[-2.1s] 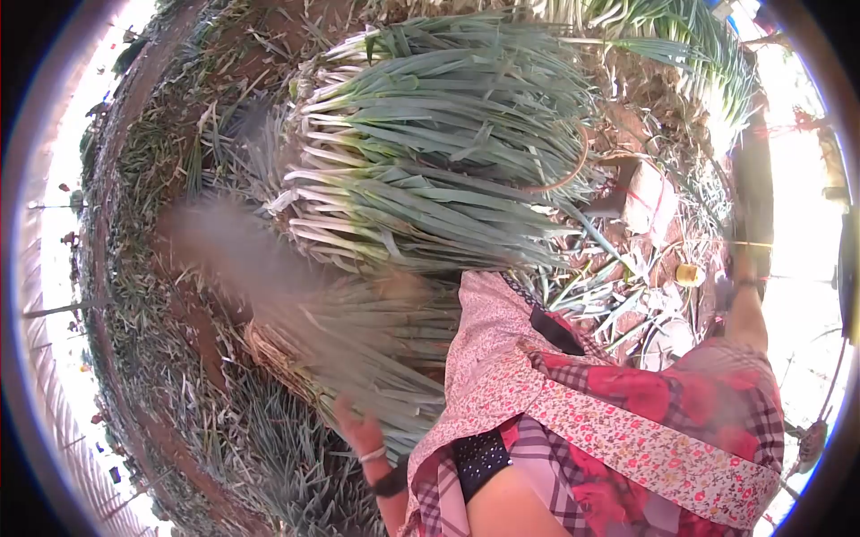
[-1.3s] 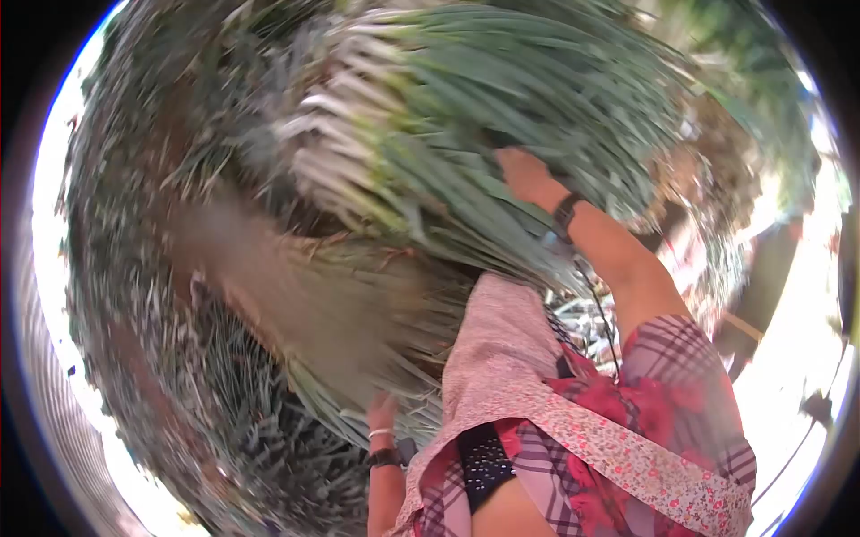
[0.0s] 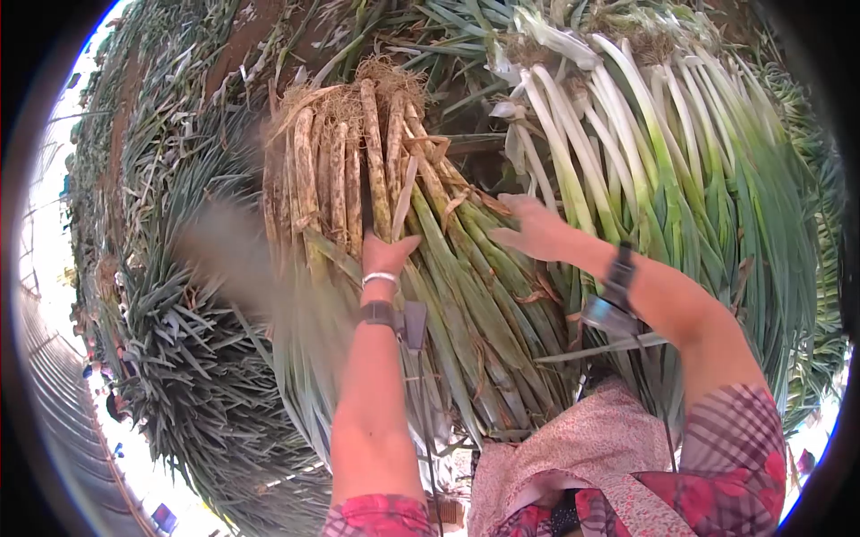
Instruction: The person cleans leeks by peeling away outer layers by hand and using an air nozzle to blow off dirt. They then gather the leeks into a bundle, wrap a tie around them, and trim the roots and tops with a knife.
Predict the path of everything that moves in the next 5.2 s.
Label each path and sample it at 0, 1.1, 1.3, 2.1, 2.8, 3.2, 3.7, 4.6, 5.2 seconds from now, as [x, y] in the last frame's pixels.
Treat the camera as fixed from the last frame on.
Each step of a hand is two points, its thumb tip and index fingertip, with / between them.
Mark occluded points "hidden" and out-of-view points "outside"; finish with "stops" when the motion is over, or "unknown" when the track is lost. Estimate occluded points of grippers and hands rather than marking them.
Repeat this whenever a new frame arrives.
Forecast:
air nozzle gun: hidden hidden hidden hidden [724, 360] [612, 370] [518, 420] [553, 385] [525, 364]
thick leek: hidden hidden hidden hidden hidden hidden [415, 281] [415, 281] [456, 240]
bunch of muddy leeks: [384, 215] [356, 230] [256, 232] [344, 252] hidden hidden hidden hidden hidden
bunch of muddy leeks: [457, 222] [488, 282] [456, 233] [501, 248] hidden hidden hidden hidden hidden
left hand: [417, 238]/[373, 230] [406, 297]/[401, 278] [303, 277]/[292, 265] [428, 271]/[379, 248] [646, 376]/[643, 347] [631, 393]/[625, 353] [439, 364]/[405, 358] [408, 332]/[399, 327] [479, 303]/[446, 292]
right hand: [496, 233]/[506, 193] [520, 231]/[504, 226] [501, 183]/[509, 181] [695, 349]/[696, 315] [732, 329]/[739, 314] [651, 370]/[681, 303] [558, 437]/[538, 395] [575, 425]/[571, 374] [555, 393]/[543, 343]

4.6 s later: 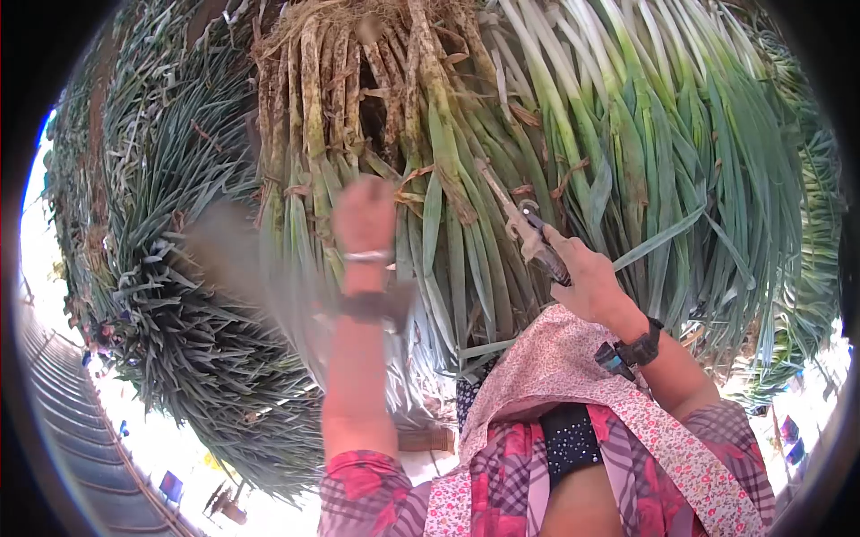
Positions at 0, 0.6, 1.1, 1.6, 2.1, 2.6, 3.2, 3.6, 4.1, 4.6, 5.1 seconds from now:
air nozzle gun: [533, 238] [503, 216] [501, 151] [493, 134] [492, 125] [461, 126] [454, 119] [447, 119] [497, 142] [760, 153] [486, 227]
thick leek: [441, 114] [438, 113] [447, 109] [451, 130] [447, 177] [443, 189] [430, 196] [437, 203] [453, 193] [680, 82] [665, 92]
left hand: [389, 187]/[380, 186] [458, 172]/[426, 161] [470, 175]/[436, 157] [466, 181]/[439, 169] [463, 218]/[444, 213] [468, 231]/[443, 224] [465, 249]/[433, 234] [464, 256]/[438, 240] [479, 278]/[465, 215] [683, 156]/[665, 132] [408, 215]/[396, 202]
right hand: [559, 284]/[550, 225] [536, 248]/[520, 194] [527, 202]/[519, 147] [522, 172]/[509, 120] [523, 162]/[505, 111] [497, 164]/[477, 115] [488, 170]/[461, 118] [480, 153]/[459, 103] [532, 177]/[510, 123] [752, 184]/[765, 139] [522, 257]/[502, 211]

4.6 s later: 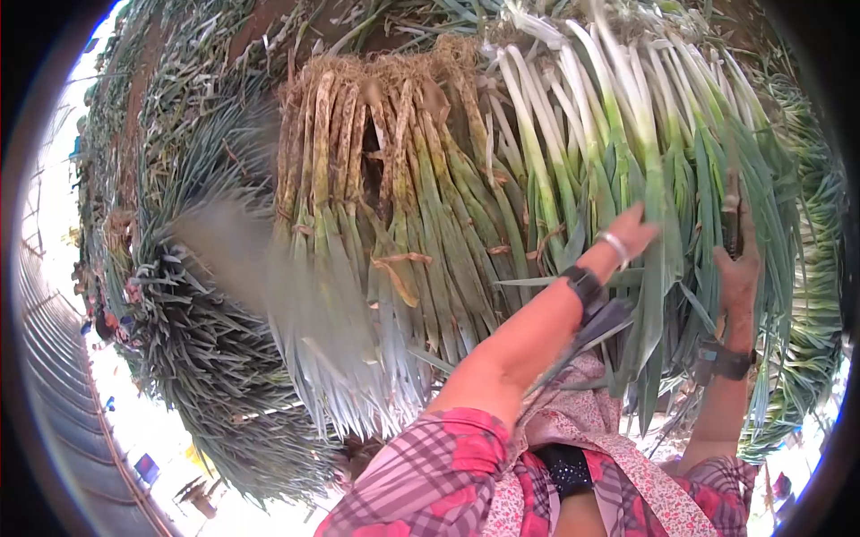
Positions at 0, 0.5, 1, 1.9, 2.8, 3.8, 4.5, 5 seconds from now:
air nozzle gun: [731, 215] [450, 283] [431, 284] [450, 262] [446, 212] [446, 192] [514, 172] [698, 195]
long leek: hidden [395, 207] [392, 208] [408, 225] [414, 248] [407, 252] [439, 177] [634, 139]
left hand: [650, 222]/[638, 197] [393, 263]/[384, 251] [407, 258]/[386, 245] [425, 269]/[412, 266] [428, 281]/[417, 279] [415, 295]/[402, 287] [442, 247]/[459, 222] [630, 187]/[602, 165]
right hand: [719, 249]/[737, 199] [479, 312]/[465, 270] [457, 311]/[445, 273] [471, 294]/[465, 247] [467, 254]/[465, 205] [462, 232]/[461, 184] [530, 217]/[525, 166] [698, 248]/[708, 189]

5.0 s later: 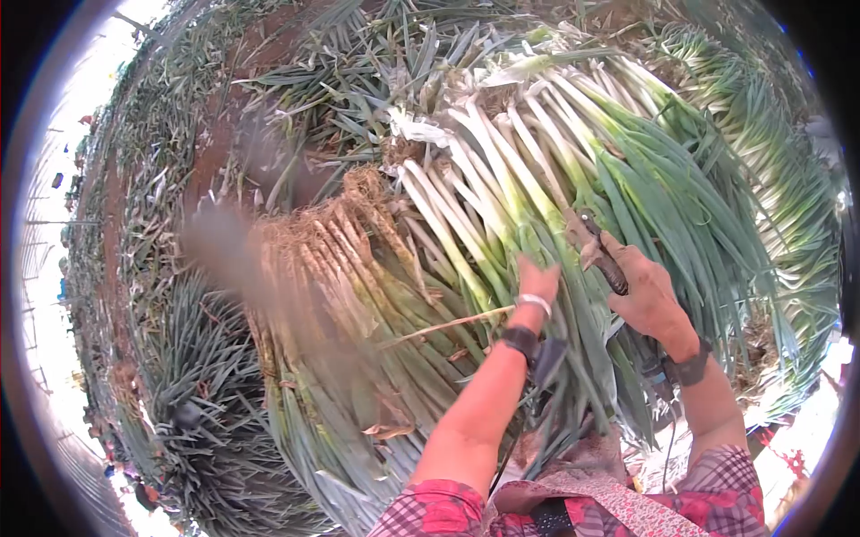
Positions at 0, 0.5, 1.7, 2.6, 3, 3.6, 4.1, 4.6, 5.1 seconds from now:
air nozzle gun: [595, 247] [446, 300] [404, 416] [452, 403] [450, 399] [438, 400] [401, 338] [372, 285] [373, 300]
long leek: [521, 222] [491, 212] stops
leafy leek: hidden hidden [351, 328] [356, 325] [303, 339] [389, 347] [389, 344] [387, 346] [384, 353]
left hand: [546, 256]/[516, 245] [561, 445]/[561, 411] [383, 414]/[374, 408] [359, 345]/[357, 349] [321, 359]/[328, 353] [405, 371]/[394, 372] [405, 373]/[397, 371] [403, 377]/[400, 371] [395, 383]/[401, 374]
right hand: [614, 295]/[604, 235] [471, 347]/[449, 309] [437, 435]/[410, 404] [488, 429]/[460, 393] [484, 423]/[456, 385] [473, 426]/[446, 389] [430, 360]/[407, 325] [397, 306]/[378, 273] [401, 320]/[382, 285]

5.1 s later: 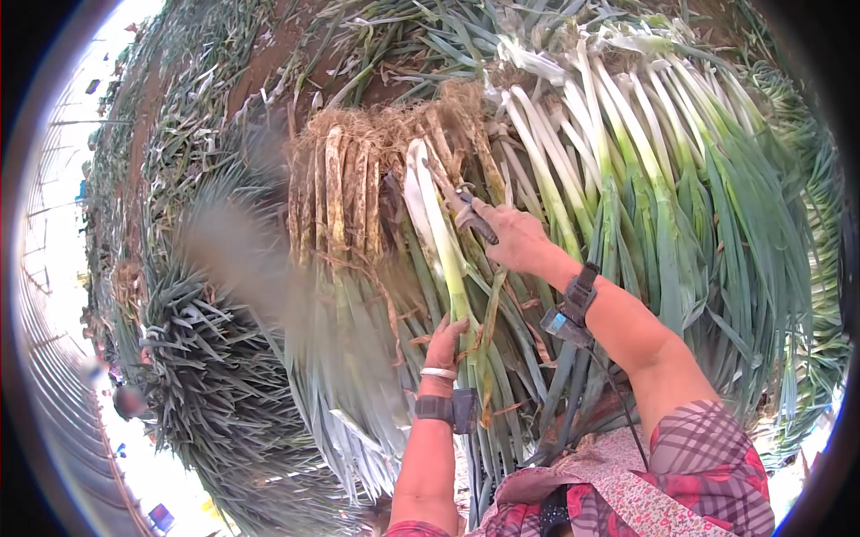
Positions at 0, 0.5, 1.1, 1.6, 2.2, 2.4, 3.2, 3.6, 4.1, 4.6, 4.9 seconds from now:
air nozzle gun: [468, 215] [562, 209] [723, 215] [699, 201] [692, 206] [694, 211] [667, 317] [675, 302] [757, 222] [542, 319] [497, 289]
leafy leek: [454, 282] [490, 208] [655, 191] [676, 182] [644, 190] [628, 232] [617, 176] [594, 168] [723, 180] [692, 186] [692, 186]
left hand: [462, 320]/[467, 311] [510, 272]/[499, 242] [706, 330]/[709, 284] [630, 218]/[612, 190] [654, 222]/[646, 203] [643, 265]/[638, 238] outside [569, 171]/[544, 157] [708, 194]/[690, 191] [493, 318]/[478, 310] [464, 283]/[442, 278]
right hand: [496, 245]/[482, 200] [591, 249]/[577, 196] [738, 260]/[736, 210] [707, 240]/[706, 191] [696, 244]/[700, 200] [698, 253]/[704, 206] [675, 356]/[682, 305] [682, 343]/[690, 286] [754, 263]/[762, 207] [579, 344]/[553, 302] [529, 311]/[514, 267]

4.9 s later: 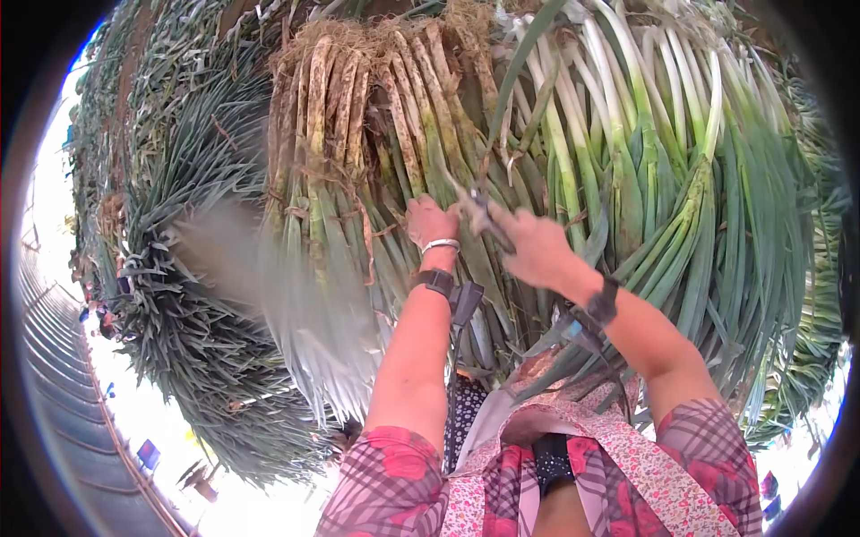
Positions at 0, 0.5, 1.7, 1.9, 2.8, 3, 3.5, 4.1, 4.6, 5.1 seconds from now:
air nozzle gun: [481, 216] [483, 204] [484, 244] [482, 296] [422, 177] [439, 211] [643, 199] [524, 283] [471, 264] [435, 165]
slender leek: [418, 185] [421, 217] [434, 223] [427, 225] [430, 246] [421, 253] [550, 110] [537, 97] stops
leek with muddy stem: hidden hidden hidden hidden hidden [421, 198] [421, 198] [421, 198] [415, 210] [421, 228]
left hand: [448, 206]/[425, 198] [426, 253]/[424, 249] [451, 257]/[446, 251] [448, 264]/[447, 255] [445, 274]/[440, 261] [438, 282]/[437, 271] [577, 170]/[562, 129] [462, 264]/[449, 260] [417, 245]/[410, 247] [441, 258]/[423, 248]
right hand: [513, 244]/[502, 195] [512, 248]/[497, 199] [514, 290]/[496, 238] [516, 328]/[493, 276] [456, 204]/[435, 164] [474, 236]/[449, 193] [662, 253]/[656, 178] [563, 315]/[538, 264] [503, 298]/[481, 254] [462, 193]/[444, 150]

